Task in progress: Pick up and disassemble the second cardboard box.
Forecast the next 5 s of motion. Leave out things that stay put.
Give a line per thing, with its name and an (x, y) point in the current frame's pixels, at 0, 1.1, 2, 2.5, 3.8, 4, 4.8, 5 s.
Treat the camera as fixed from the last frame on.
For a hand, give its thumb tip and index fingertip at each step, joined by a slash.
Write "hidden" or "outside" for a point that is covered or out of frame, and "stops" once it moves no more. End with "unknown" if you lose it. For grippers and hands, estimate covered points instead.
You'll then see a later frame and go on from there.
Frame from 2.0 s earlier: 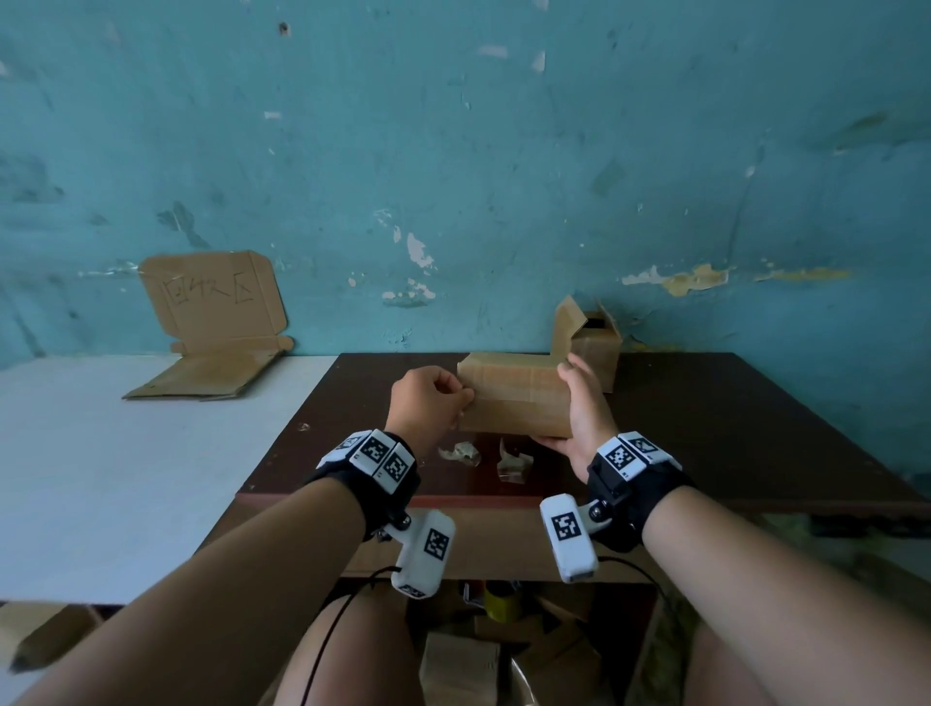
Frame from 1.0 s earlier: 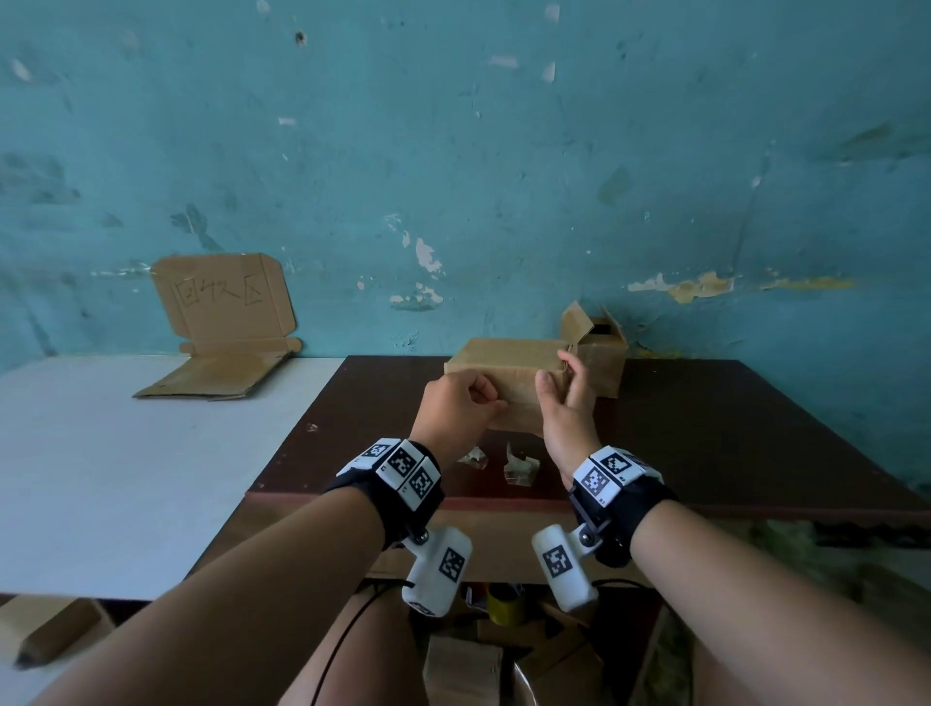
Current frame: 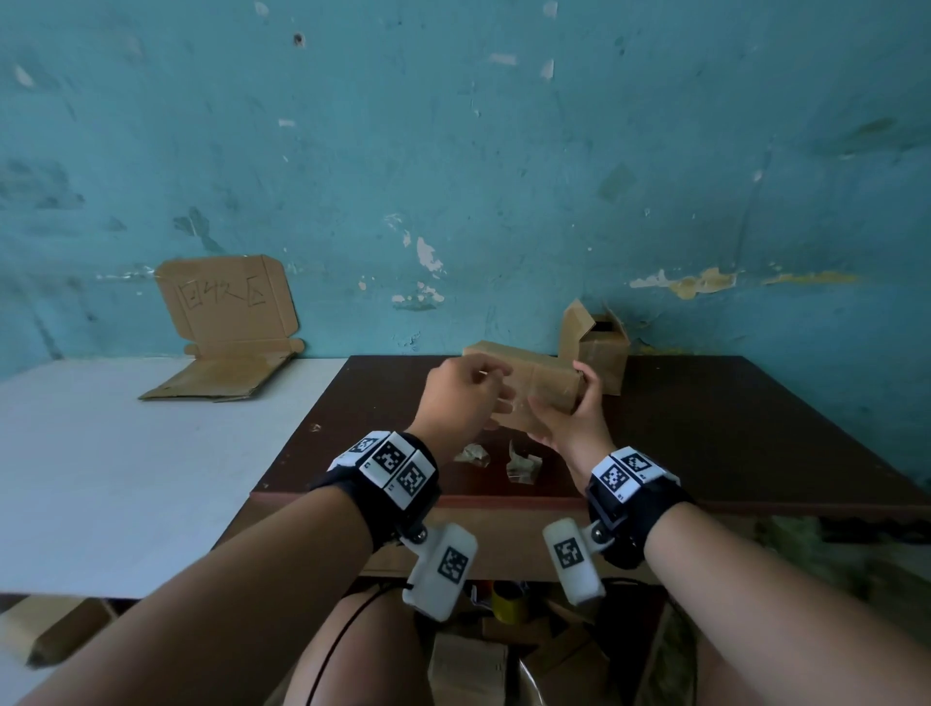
wide brown cardboard box: (525, 386) (525, 392) (502, 403) (473, 407) (422, 400) (430, 401) (464, 401) (477, 403)
strip of clear packing tape: hidden hidden hidden (526, 419) (573, 415) (543, 438) (528, 456) (529, 466)
left hand: (492, 370)/(510, 372) (468, 351)/(450, 345) (454, 368)/(462, 364) (427, 368)/(434, 367) (378, 364)/(386, 368) (386, 365)/(395, 368) (415, 364)/(426, 367) (428, 364)/(436, 370)
right hand: (525, 393)/(566, 361) (556, 391)/(571, 363) (552, 405)/(553, 389) (574, 421)/(547, 420) (635, 426)/(617, 414) (577, 436)/(555, 440) (538, 450)/(548, 472) (537, 422)/(547, 403)

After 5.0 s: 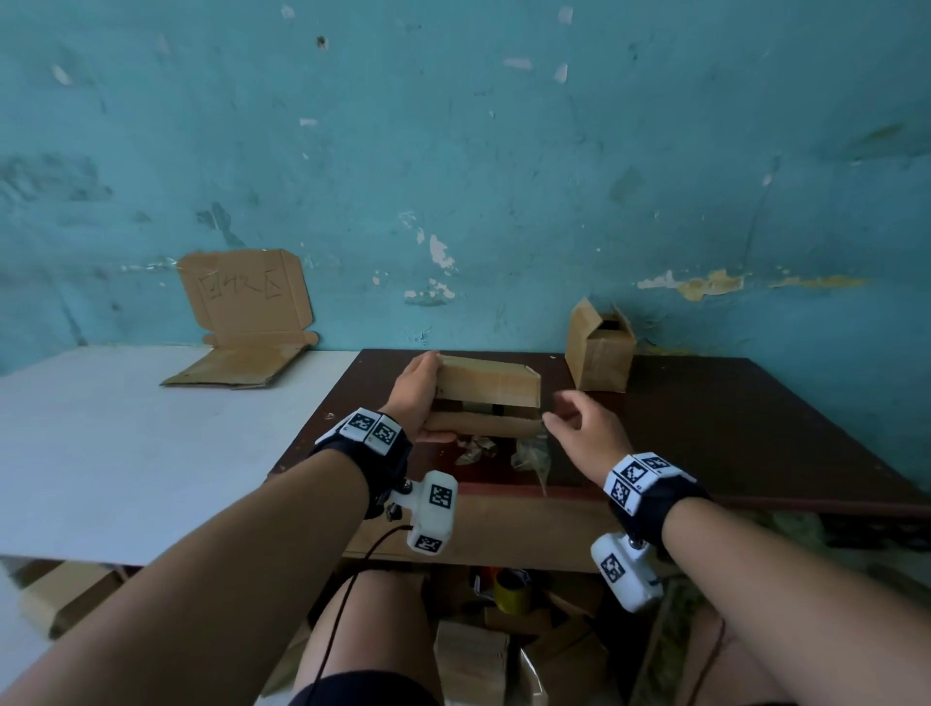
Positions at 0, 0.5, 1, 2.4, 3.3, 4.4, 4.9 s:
wide brown cardboard box: (486, 395) (527, 370) (524, 369) (515, 375) (524, 392) (520, 368) (525, 359)
left hand: (440, 356)/(447, 362) (507, 395)/(479, 359) (488, 349)/(474, 361) (487, 369)/(468, 355) (470, 365)/(481, 369) (439, 321)/(461, 344) (458, 362)/(485, 347)
right hand: (543, 414)/(553, 396) (544, 395)/(578, 355) (526, 404)/(574, 362) (526, 387)/(566, 358) (579, 377)/(570, 380) (604, 333)/(579, 345) (583, 373)/(561, 336)

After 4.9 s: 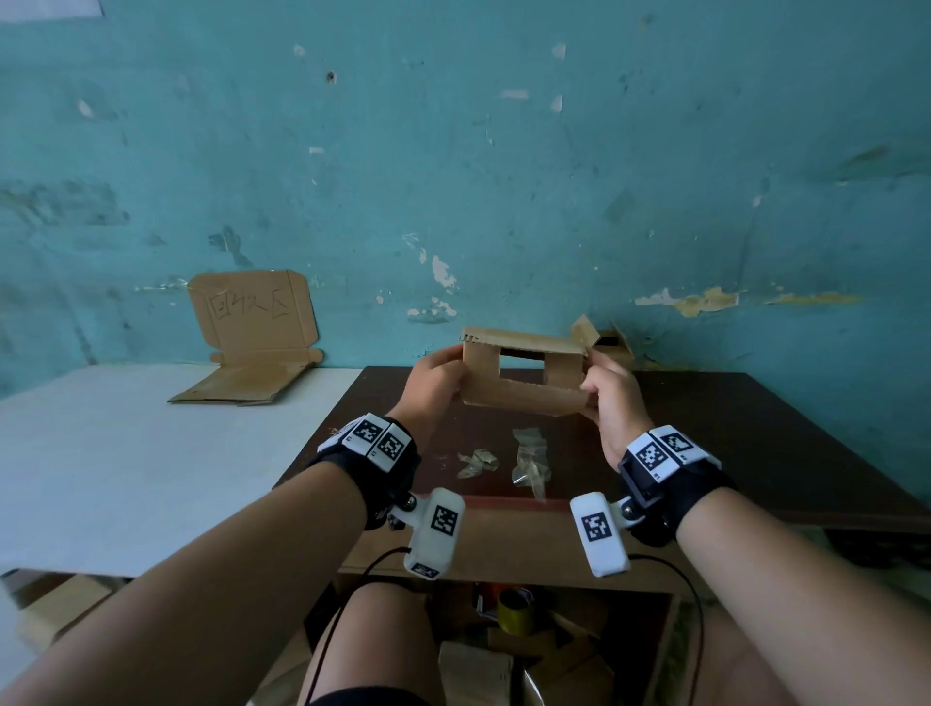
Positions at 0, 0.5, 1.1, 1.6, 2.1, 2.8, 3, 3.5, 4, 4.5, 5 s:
wide brown cardboard box: (524, 373) (518, 380) (521, 391) (525, 401) (525, 399) (514, 390) (510, 401) (506, 414) (485, 410) (410, 389) (269, 349)
left hand: (459, 376)/(485, 361) (502, 378)/(468, 366) (494, 386)/(483, 393) (477, 391)/(475, 403) (476, 363)/(474, 376) (441, 388)/(450, 393) (453, 401)/(453, 406) (460, 416)/(454, 423) (440, 397)/(430, 423) (383, 385)/(371, 412) (266, 393)/(260, 390)
right hand: (580, 386)/(559, 350) (523, 387)/(574, 357) (545, 390)/(572, 365) (573, 396)/(567, 369) (575, 382)/(572, 369) (564, 395)/(563, 400) (554, 407)/(560, 400) (548, 421)/(551, 419) (525, 399)/(540, 419) (465, 385)/(483, 400) (349, 374)/(353, 382)

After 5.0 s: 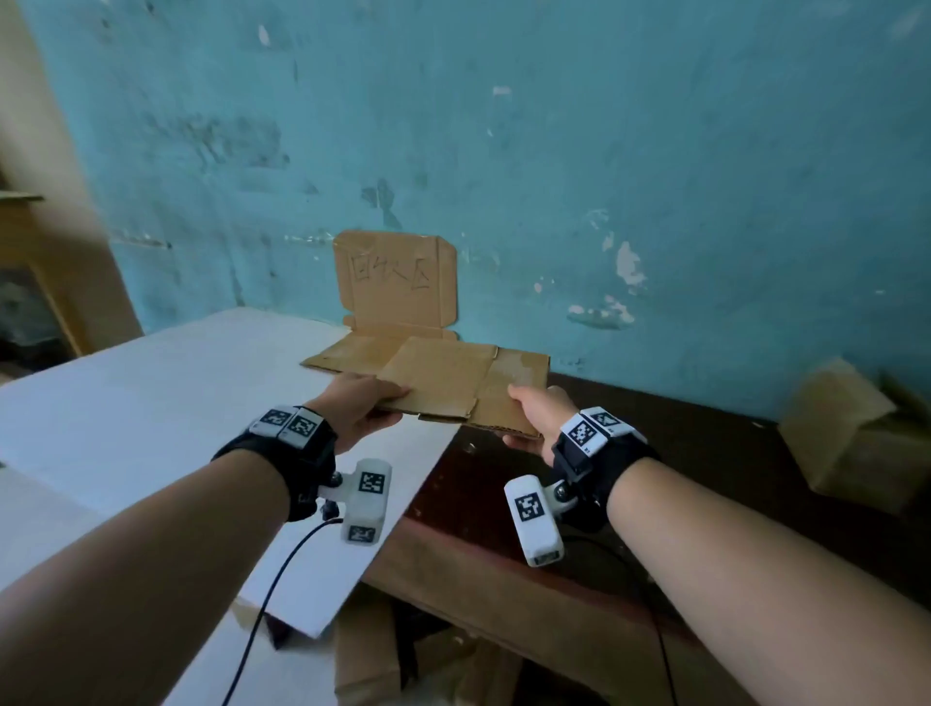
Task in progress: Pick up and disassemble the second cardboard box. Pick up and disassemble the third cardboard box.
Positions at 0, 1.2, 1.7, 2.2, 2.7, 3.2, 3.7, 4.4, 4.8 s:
wide brown cardboard box: (458, 383) (375, 341) (373, 347) (383, 349) stops
small brown cardboard box with open flaps: (858, 435) (858, 435) (858, 435) (858, 435) (858, 435) (858, 435) (858, 435) (843, 431) (820, 419)
left hand: (405, 390)/(399, 385) (323, 355)/(318, 358) (337, 372)/(328, 374) (323, 345)/(315, 339) (392, 330)/(399, 330) (559, 326)/(566, 332) (654, 359)/(656, 362) (700, 413)/(699, 418) (691, 409)/(702, 417)
right hand: (506, 387)/(510, 399) (404, 377)/(408, 374) (393, 367)/(408, 370) (403, 351)/(412, 359) (478, 351)/(483, 354) (586, 344)/(588, 348) (721, 373)/(720, 378) (868, 415)/(883, 442) (856, 417)/(846, 429)

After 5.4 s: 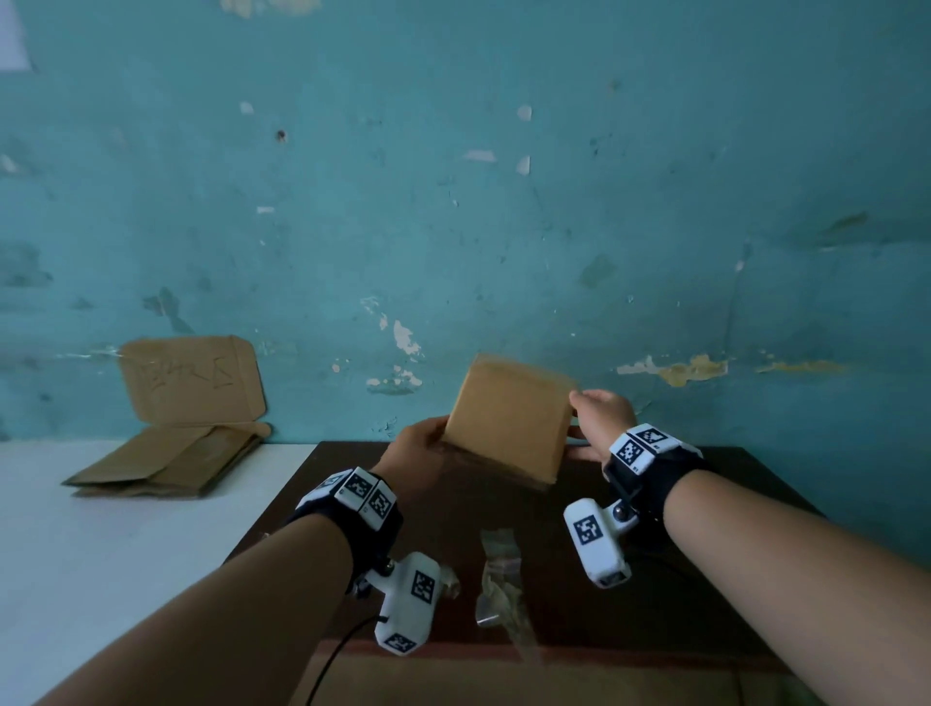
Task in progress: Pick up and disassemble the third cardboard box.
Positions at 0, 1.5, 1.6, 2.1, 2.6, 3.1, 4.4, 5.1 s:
small brown cardboard box with open flaps: (509, 421) (498, 454) (498, 455) (495, 460) (466, 492) (468, 493) (468, 482) (460, 477)
left hand: (455, 457)/(465, 430) (447, 478)/(421, 430) (447, 475)/(427, 432) (438, 493)/(428, 440) (451, 519)/(430, 449) (444, 515)/(428, 446) (442, 498)/(426, 434) (431, 495)/(416, 435)
right hand: (573, 396)/(567, 399) (540, 445)/(561, 441) (539, 446)/(560, 442) (548, 458)/(555, 447) (516, 500)/(524, 496) (528, 518)/(532, 485) (505, 507)/(509, 504) (475, 523)/(478, 517)

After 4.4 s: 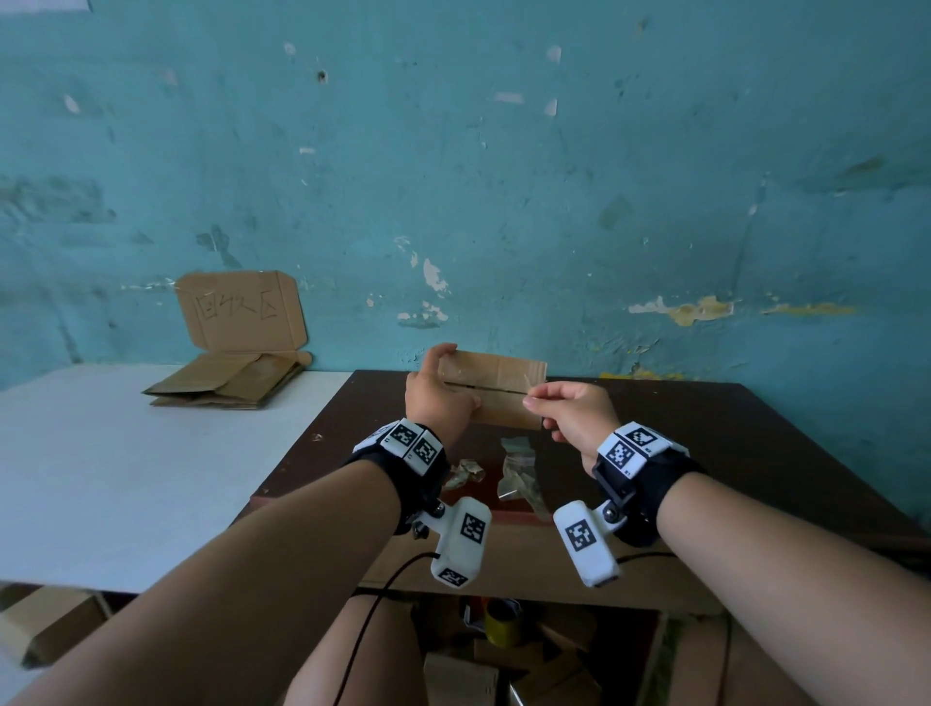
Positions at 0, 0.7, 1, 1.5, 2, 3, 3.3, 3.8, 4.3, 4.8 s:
small brown cardboard box with open flaps: (493, 390) (486, 385) (479, 384) (469, 382) (509, 388) (508, 393) (511, 394) (528, 401) stops
left hand: (473, 398)/(459, 346) (463, 395)/(451, 346) (455, 396)/(445, 345) (450, 393)/(433, 343) (482, 402)/(476, 342) (503, 365)/(507, 383) (501, 375)/(506, 389) (509, 360)/(513, 373) (517, 377)/(519, 385) (489, 358)/(503, 376)
right hand: (526, 402)/(529, 400) (501, 413)/(504, 408) (491, 424)/(494, 418) (555, 389)/(548, 381) (512, 387)/(568, 357) (516, 400)/(541, 371) (521, 399)/(546, 371) (571, 389)/(558, 394) (551, 365)/(568, 375) (567, 369)/(563, 376)

